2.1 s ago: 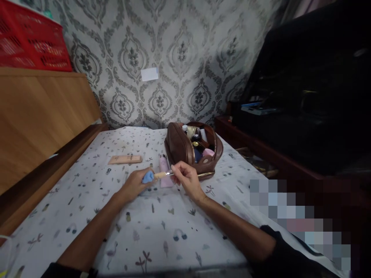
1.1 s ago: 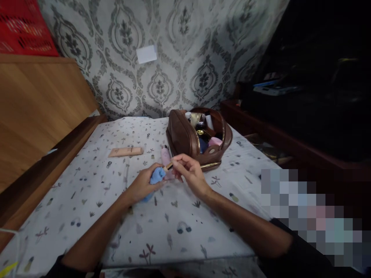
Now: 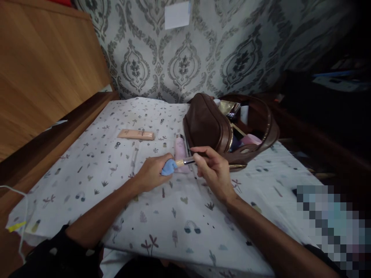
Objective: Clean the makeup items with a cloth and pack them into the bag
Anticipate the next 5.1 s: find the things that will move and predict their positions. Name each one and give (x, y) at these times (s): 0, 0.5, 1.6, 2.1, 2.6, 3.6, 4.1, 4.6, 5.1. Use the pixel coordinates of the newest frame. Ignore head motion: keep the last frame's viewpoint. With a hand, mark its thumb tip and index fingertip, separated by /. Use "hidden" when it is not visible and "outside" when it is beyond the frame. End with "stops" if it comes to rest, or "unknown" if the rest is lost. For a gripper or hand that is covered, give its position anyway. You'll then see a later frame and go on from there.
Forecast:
blue cloth: (169, 168) (168, 168) (165, 167) (162, 163) stops
makeup brush with beige handle: (183, 162) (182, 162) (185, 162) (292, 130) (272, 108) (253, 115) hidden hidden hidden
left hand: (169, 171)/(170, 169) (170, 171)/(170, 170) (171, 166)/(171, 164) (174, 160)/(167, 165) stops
right hand: (193, 154)/(190, 150) (188, 158)/(187, 161) (204, 155)/(204, 166) (350, 132)/(307, 140) (282, 120)/(275, 120) (271, 115)/(253, 124) unknown

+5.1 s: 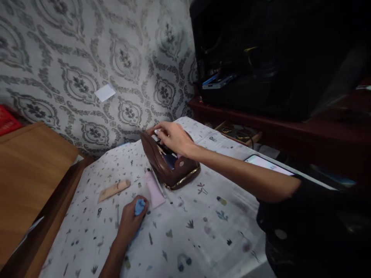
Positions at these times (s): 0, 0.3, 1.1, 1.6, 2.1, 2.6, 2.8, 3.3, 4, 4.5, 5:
blue cloth: (140, 207) (136, 205) (131, 215) (132, 214) (130, 220) (126, 218) (124, 219) (122, 220) (123, 221) (128, 220) (133, 218)
pink tube with silver cap: (154, 189) (151, 186) (146, 198) (153, 210) (145, 211) (149, 198) (153, 203) (157, 202) (157, 214) (156, 212) (162, 210)
left hand: (147, 202)/(146, 206) (144, 200)/(143, 200) (127, 189)/(131, 187) (128, 189)/(132, 194) (131, 193)/(133, 191) (124, 191)/(132, 185) (127, 195)/(134, 187) (124, 197)/(130, 190) (123, 197)/(132, 194) (122, 198)/(133, 192) (131, 198)/(135, 194)
right hand: (159, 133)/(153, 133) (150, 197)/(146, 194) (150, 210)/(140, 194) (143, 210)/(144, 219) (147, 230)/(148, 209) (141, 211)/(145, 208) (139, 210)/(146, 212) (142, 209)/(143, 194) (139, 219)/(140, 208) (136, 213)/(139, 214) (140, 205)/(141, 206)

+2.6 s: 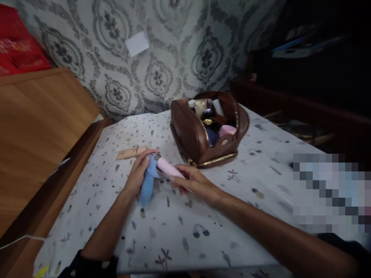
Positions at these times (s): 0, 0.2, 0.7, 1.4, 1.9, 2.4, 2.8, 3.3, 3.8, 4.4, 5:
blue cloth: (148, 180) (147, 180) (145, 180) (146, 181) (152, 182) (156, 181) (154, 181) (166, 181) (169, 183) (190, 192) (183, 186)
pink tube with silver cap: (170, 169) (175, 175) (178, 175) (178, 185) (179, 183) (184, 183) (185, 187) (184, 186) (191, 190) (187, 176) (190, 182)
left hand: (152, 155)/(157, 152) (154, 159)/(158, 155) (151, 160)/(155, 156) (151, 159)/(157, 160) (151, 161)/(158, 159) (159, 163)/(159, 161) (151, 156)/(157, 159) (166, 174)/(165, 165) (167, 174)/(168, 162) (189, 198)/(190, 188) (179, 193)/(185, 185)
right hand: (167, 178)/(168, 177) (168, 176)/(169, 180) (170, 176)/(167, 164) (167, 184)/(162, 175) (167, 178)/(164, 180) (169, 172)/(166, 173) (167, 173)/(166, 175) (171, 170)/(170, 169) (172, 166)/(168, 173) (178, 161)/(173, 169) (177, 160)/(174, 168)

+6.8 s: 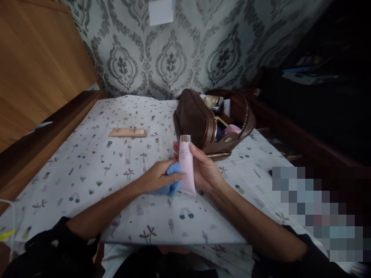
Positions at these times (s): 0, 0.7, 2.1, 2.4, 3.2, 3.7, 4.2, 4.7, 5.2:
blue cloth: (171, 180) (150, 166) (191, 192) (223, 210) (191, 188) (192, 187) (191, 188) (189, 188) (160, 164)
pink tube with silver cap: (186, 166) (186, 159) (242, 158) (285, 147) (213, 116) (212, 116) (208, 111) (209, 107) (214, 95)
left hand: (187, 175)/(180, 178) (165, 149)/(159, 154) (221, 162)/(202, 160) (256, 179)/(230, 178) (210, 168)/(201, 173) (210, 169)/(202, 175) (209, 170)/(201, 175) (206, 171)/(198, 175) (175, 144)/(171, 149)
right hand: (188, 143)/(184, 143) (200, 162)/(203, 156) (285, 160)/(265, 160) (329, 147)/(283, 131) (210, 108)/(210, 102) (206, 104)/(208, 101) (205, 104)/(203, 98) (207, 101)/(209, 98) (218, 96)/(209, 97)

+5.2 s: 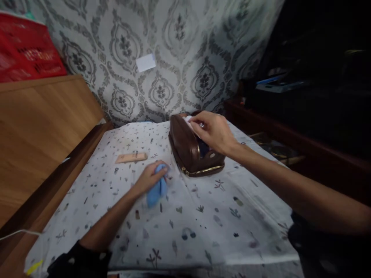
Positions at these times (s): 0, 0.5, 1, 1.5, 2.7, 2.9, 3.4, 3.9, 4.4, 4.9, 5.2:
blue cloth: (157, 186) (131, 158) (149, 180) (147, 184) (147, 185) (147, 185) (148, 185) (156, 191) (142, 186) (159, 190) (136, 187)
pink tube with silver cap: (190, 122) (197, 132) stops
peach cosmetic tube: (132, 158) (134, 159) (155, 179) (153, 182) (154, 184) (153, 183) (153, 183) (146, 185) (152, 182) (147, 183) (151, 179)
left hand: (167, 166)/(166, 170) (137, 161)/(135, 155) (158, 187)/(155, 173) (152, 187)/(153, 177) (151, 188)/(152, 177) (152, 188)/(152, 177) (152, 188)/(152, 177) (161, 193)/(161, 176) (152, 190)/(148, 180) (163, 191)/(160, 173) (148, 182)/(143, 175)
right hand: (191, 124)/(186, 125) (161, 177)/(158, 175) (162, 174)/(164, 179) (160, 183)/(159, 175) (163, 178)/(170, 187) (161, 186)/(161, 174) (160, 186)/(163, 178) (156, 191)/(163, 183) (158, 187)/(160, 176) (157, 190)/(160, 178) (159, 180)/(166, 178)

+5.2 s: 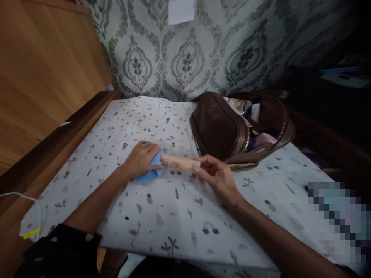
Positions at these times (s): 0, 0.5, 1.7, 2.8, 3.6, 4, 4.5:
blue cloth: (152, 168) (141, 147) (169, 162) (163, 166) (158, 142) (199, 166) (189, 169)
peach cosmetic tube: (177, 164) (172, 164) (179, 148) (182, 159) (186, 157) (201, 166) (205, 167)
left hand: (169, 166)/(160, 156) (130, 126)/(137, 137) (181, 163)/(181, 160) (166, 147)/(171, 147) (157, 126)/(160, 130) (200, 171)/(200, 151) (201, 153)/(191, 155)
right hand: (191, 167)/(192, 165) (192, 169)/(178, 166) (187, 174)/(186, 157) (185, 182)/(180, 157) (194, 182)/(188, 161) (212, 173)/(194, 159) (223, 177)/(196, 173)

